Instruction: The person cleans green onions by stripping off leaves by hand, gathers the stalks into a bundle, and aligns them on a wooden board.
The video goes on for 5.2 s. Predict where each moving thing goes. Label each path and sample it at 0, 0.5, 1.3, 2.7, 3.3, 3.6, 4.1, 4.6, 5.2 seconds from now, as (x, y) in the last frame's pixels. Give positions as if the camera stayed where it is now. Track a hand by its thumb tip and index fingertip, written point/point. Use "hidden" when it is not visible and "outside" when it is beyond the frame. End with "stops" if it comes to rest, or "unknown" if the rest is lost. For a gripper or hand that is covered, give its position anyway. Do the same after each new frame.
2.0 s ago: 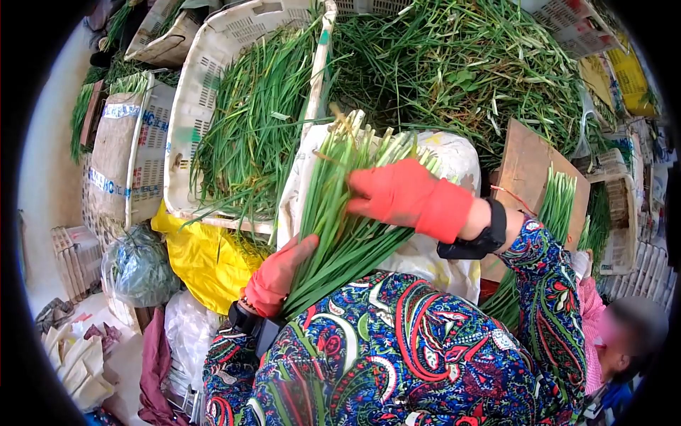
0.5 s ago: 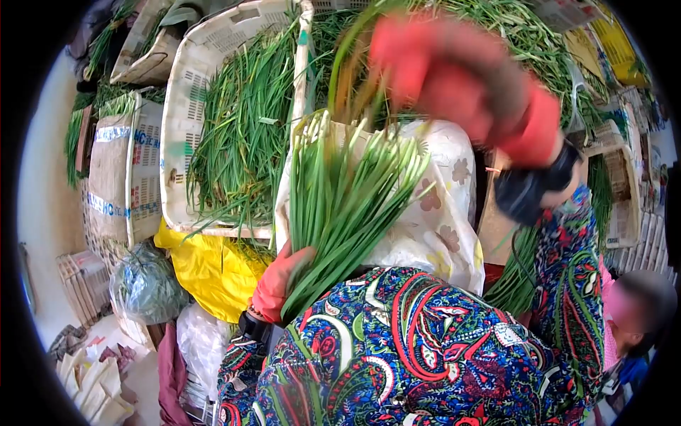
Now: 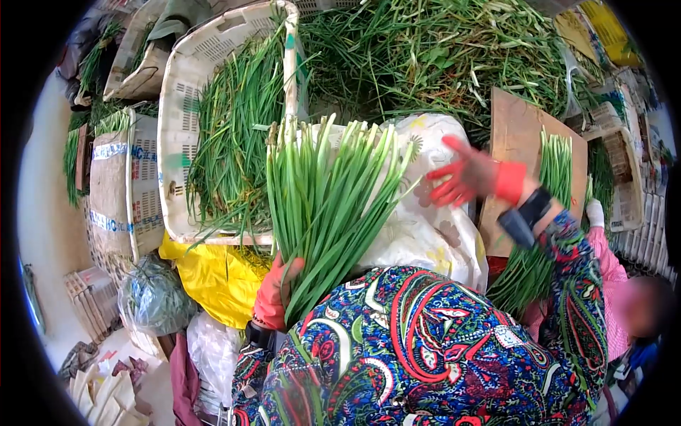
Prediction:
bunch of green onions: (325, 211) (312, 210) (329, 219) (327, 214) (316, 231) (323, 219) (329, 214) (334, 223) (336, 215)
left hand: (295, 260)/(300, 242) (289, 273)/(292, 257) (323, 285)/(320, 235) (305, 266)/(304, 231) (275, 245)/(307, 241) (281, 246)/(312, 241) (310, 255)/(308, 227) (295, 245)/(313, 233) (300, 250)/(309, 236)
right hand: (443, 136)/(432, 178) (354, 118)/(326, 121) (371, 185)/(351, 179) (375, 98)/(343, 75) (309, 203)/(320, 190) (339, 85)/(340, 79) (310, 153)/(309, 125) (325, 160)/(324, 155) outside

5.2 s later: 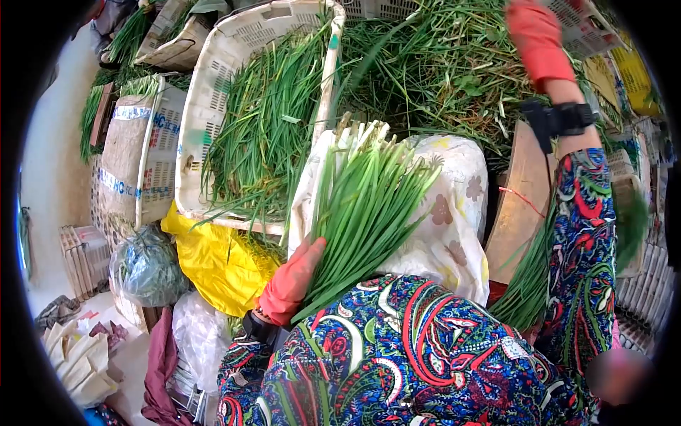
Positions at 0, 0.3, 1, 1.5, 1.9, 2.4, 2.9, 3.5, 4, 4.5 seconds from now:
bunch of green onions: (360, 215) (361, 213) (359, 215) (342, 221) (336, 220) (317, 274) (356, 216) (368, 212) (371, 221) (361, 211)
left hand: (320, 243)/(328, 231) (343, 258)/(337, 221) (345, 266)/(337, 221) (339, 255)/(325, 213) (302, 231)/(327, 221) (299, 230)/(327, 223) (319, 261)/(322, 234) (346, 274)/(338, 230) (349, 275)/(349, 232) (338, 269)/(333, 230)
right hand: (511, 13)/(518, 9) (387, 140)/(393, 120) (430, 59)/(427, 52) (347, 200)/(352, 182) (338, 235)/(347, 229) (392, 228)/(338, 224) (385, 142)/(373, 116) (407, 58)/(393, 47) (356, 144)/(349, 143) (483, 83)/(471, 127)

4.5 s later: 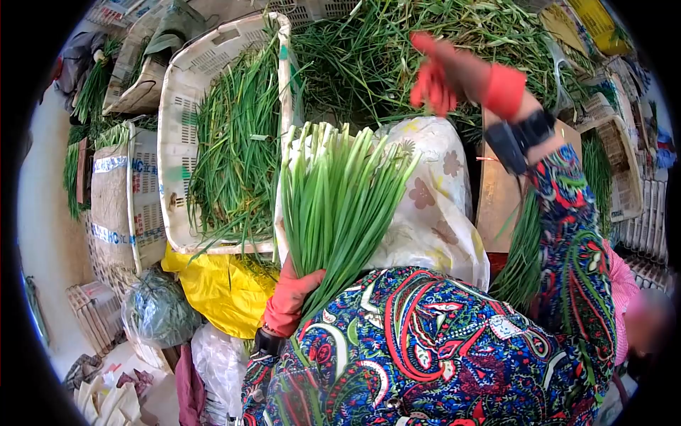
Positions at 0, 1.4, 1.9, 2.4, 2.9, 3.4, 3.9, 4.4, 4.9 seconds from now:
bunch of green onions: (335, 213) (320, 216) (323, 217) (323, 217) (324, 218) (315, 219) (314, 212) (326, 215) (328, 216)
left hand: (324, 274)/(313, 237) (300, 268)/(303, 249) (302, 267)/(307, 249) (301, 269)/(303, 247) (300, 272)/(300, 249) (300, 274)/(304, 247) (299, 269)/(304, 244) (299, 271)/(299, 248) (309, 273)/(307, 248)
right hand: (423, 57)/(423, 104) (383, 206)/(365, 207) (358, 156)/(362, 169) (361, 136)/(374, 151) (469, 16)/(455, 21) (329, 204)/(337, 192) (335, 267)/(341, 263) (408, 99)/(398, 76) (349, 155)/(346, 150)

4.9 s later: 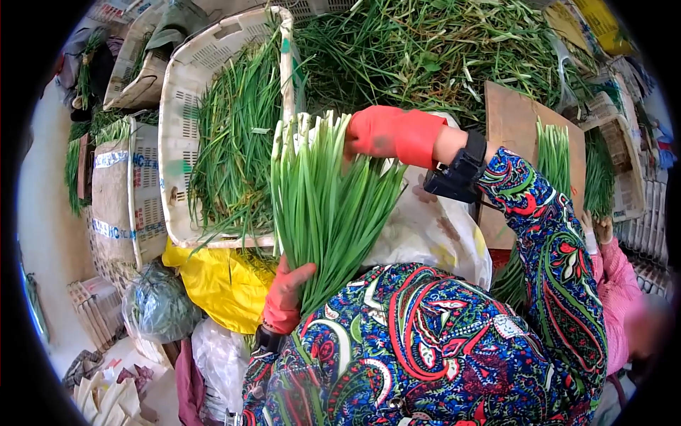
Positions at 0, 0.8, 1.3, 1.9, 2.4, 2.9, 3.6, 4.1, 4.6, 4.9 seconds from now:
bunch of green onions: (328, 211) (325, 212) (325, 179) (334, 177) (369, 5) (275, 151) (293, 168) (268, 161) (289, 138) (298, 129)
left hand: (308, 268)/(306, 243) (304, 271)/(299, 242) (320, 234)/(305, 196) (341, 134)/(320, 107) (265, 173)/(249, 141) (258, 208)/(281, 198) (292, 241)/(310, 220) (300, 245)/(304, 227) (312, 229)/(318, 212) (323, 214)/(324, 204)
right hand: (349, 148)/(346, 143) (386, 219)/(363, 192) (369, 87)/(338, 83) (331, 81)/(317, 29) unknown

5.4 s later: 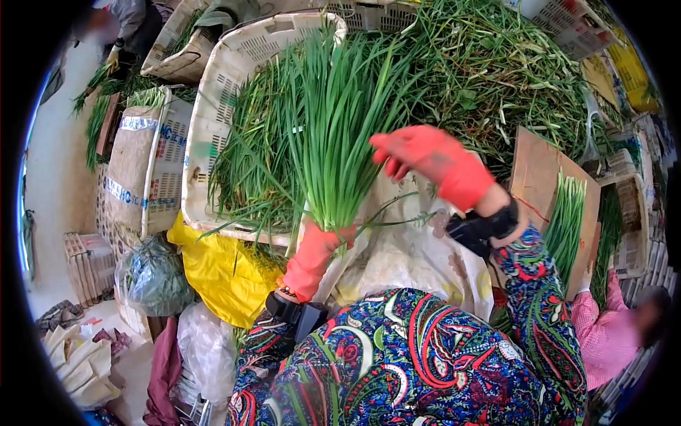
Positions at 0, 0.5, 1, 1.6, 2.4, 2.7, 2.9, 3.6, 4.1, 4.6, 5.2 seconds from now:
bunch of green onions: (340, 138) (343, 143) (337, 128) (352, 127) (362, 143) (368, 122) (358, 132) (378, 109) (435, 166) (512, 253) (518, 241)
single green onion stalk: (414, 251) (492, 194) (554, 224) hidden hidden hidden hidden hidden hidden hidden hidden
yellowing onion leaf: hidden hidden hidden hidden hidden hidden hidden hidden (433, 122) (550, 259) (508, 301)
left hand: (354, 230)/(353, 217) (350, 218)/(356, 205) (323, 182)/(341, 174) (359, 208)/(354, 191) (364, 222)/(363, 196) (362, 222)/(355, 188) (351, 226)/(348, 197) (320, 217)/(312, 170) (288, 182)/(325, 143) (534, 170)/(557, 185) (554, 168)/(569, 185)
right hand: (383, 136)/(389, 155) (373, 193)/(366, 187) (433, 233)/(420, 227) (342, 215)/(357, 215) (384, 152)/(372, 129) (321, 207)/(321, 195) (319, 231)/(315, 220) (365, 147)/(333, 162) (479, 93)/(439, 63) (578, 260)/(582, 238) (556, 325)/(556, 310)

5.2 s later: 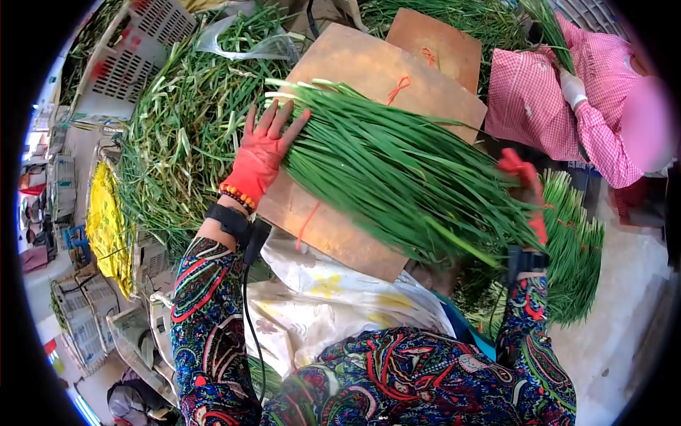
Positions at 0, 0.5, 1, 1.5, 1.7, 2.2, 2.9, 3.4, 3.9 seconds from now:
bunch of green onions: (394, 176) (380, 182) stops
yellowing onion leaf: (460, 243) (447, 204) (425, 152) (428, 169) (423, 197) hidden hidden hidden hidden
left hand: (277, 138)/(306, 111) (282, 155)/(301, 123) (280, 169)/(276, 129) (332, 167)/(345, 141) (328, 174)/(341, 153) (183, 177)/(152, 143) (310, 156)/(337, 119) (306, 150)/(330, 113) (302, 152)/(324, 113)
right hand: (536, 168)/(515, 152) (416, 197)/(427, 179) (440, 167)/(443, 176) (444, 178)/(442, 188) (432, 129)/(424, 95) (398, 131)/(389, 99) (376, 169)/(383, 170) (463, 257)/(465, 256) (445, 242)/(441, 227)

